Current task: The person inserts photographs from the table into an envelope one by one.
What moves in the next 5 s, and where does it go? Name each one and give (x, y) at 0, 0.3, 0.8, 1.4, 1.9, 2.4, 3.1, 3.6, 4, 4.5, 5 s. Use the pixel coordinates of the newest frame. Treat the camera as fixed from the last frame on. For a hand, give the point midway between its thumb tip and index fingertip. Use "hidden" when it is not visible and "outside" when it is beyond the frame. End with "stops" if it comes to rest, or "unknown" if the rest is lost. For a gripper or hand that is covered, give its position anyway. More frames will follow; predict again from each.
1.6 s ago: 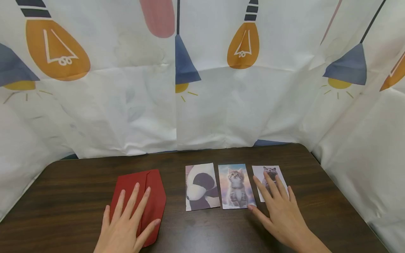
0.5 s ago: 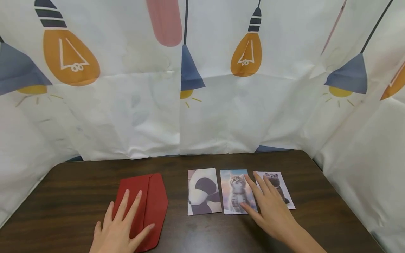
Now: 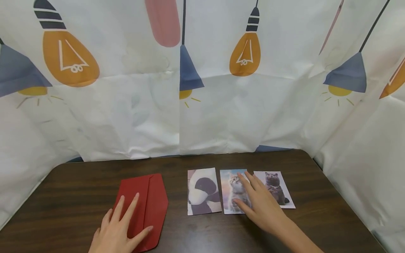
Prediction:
left hand: (136, 213) (135, 214) (135, 213) (136, 217) (134, 221) (131, 222) (127, 223) (125, 221) (125, 220) stops
right hand: (230, 188) (227, 186) (223, 182) (218, 178) (216, 176) (213, 175) (208, 174) stops

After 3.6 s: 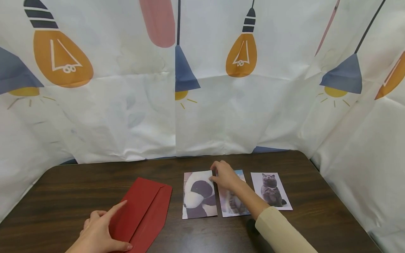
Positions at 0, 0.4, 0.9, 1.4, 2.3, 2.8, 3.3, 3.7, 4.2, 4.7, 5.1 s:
red envelope: (140, 214) (140, 214) (140, 212) (139, 208) (137, 203) (139, 197) (142, 191) (146, 187) (151, 185) (157, 182) (162, 183)
left hand: (119, 225) (119, 223) (121, 223) (120, 221) (122, 212) (125, 205) (130, 199) (134, 195) (140, 194) (146, 193) (152, 192)
right hand: (203, 177) (204, 177) (206, 175) (206, 175) (206, 174) (207, 172) (207, 170) stops

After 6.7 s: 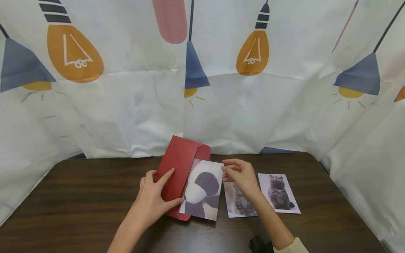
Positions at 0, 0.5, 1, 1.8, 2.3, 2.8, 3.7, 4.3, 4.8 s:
red envelope: (181, 178) (182, 178) (185, 179) (188, 180) (190, 181) (193, 182) (196, 183) (198, 184) (201, 185)
left hand: (170, 187) (172, 187) (173, 188) (177, 189) (180, 190) (183, 192) (187, 194) (188, 195) (191, 196)
right hand: (217, 167) (218, 168) (218, 169) (215, 171) (214, 172) (213, 172) stops

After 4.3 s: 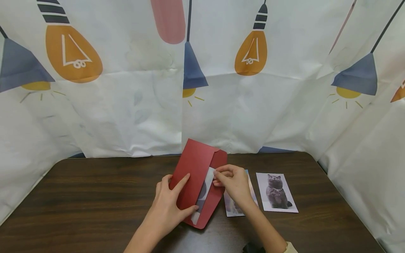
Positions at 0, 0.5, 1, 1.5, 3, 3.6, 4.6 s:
panda plush photo: (204, 191) (206, 192) (207, 193) (203, 193) (197, 193) (195, 192) (194, 191)
left hand: (187, 194) (189, 195) (190, 197) (187, 197) (180, 196) (178, 195) (177, 195)
right hand: (208, 174) (208, 173) (208, 173) (210, 171) (230, 164) (235, 166) (240, 174)

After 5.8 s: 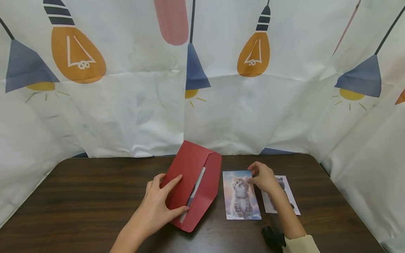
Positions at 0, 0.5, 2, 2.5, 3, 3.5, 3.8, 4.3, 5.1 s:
red envelope: (190, 186) (189, 184) (184, 178) (180, 176) (180, 178) (180, 179) (183, 179) (186, 181) (190, 183)
panda plush photo: (194, 190) (194, 190) (188, 184) (185, 183) (184, 184) (185, 185) (186, 186) (189, 188) (194, 190)
pastel tabby kitten photo: (241, 195) (240, 196) (234, 193) (231, 191) (229, 190) (227, 190) (225, 190) (222, 190) (218, 192)
left hand: (178, 195) (177, 195) (171, 188) (168, 187) (168, 187) (168, 189) (170, 189) (174, 191) (177, 193)
right hand: (243, 178) (244, 175) (243, 170) (242, 168) (241, 167) (240, 167) (238, 167) (235, 168) (233, 169)

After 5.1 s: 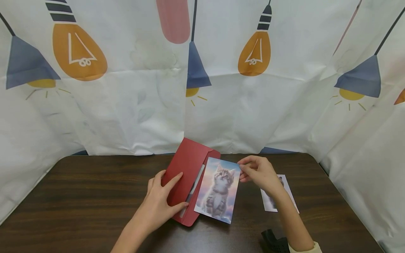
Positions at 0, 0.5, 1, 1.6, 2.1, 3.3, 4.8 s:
red envelope: (190, 181) (191, 182) (192, 183) (194, 183) (195, 184) (198, 185) (202, 187)
pastel tabby kitten photo: (218, 190) (217, 190) (217, 191) (217, 191) (213, 190) (208, 190) (209, 194)
left hand: (177, 191) (178, 192) (181, 193) (182, 194) (183, 194) (186, 195) (189, 198)
right hand: (233, 167) (232, 168) (231, 168) (231, 168) (229, 169) (224, 171) (218, 173)

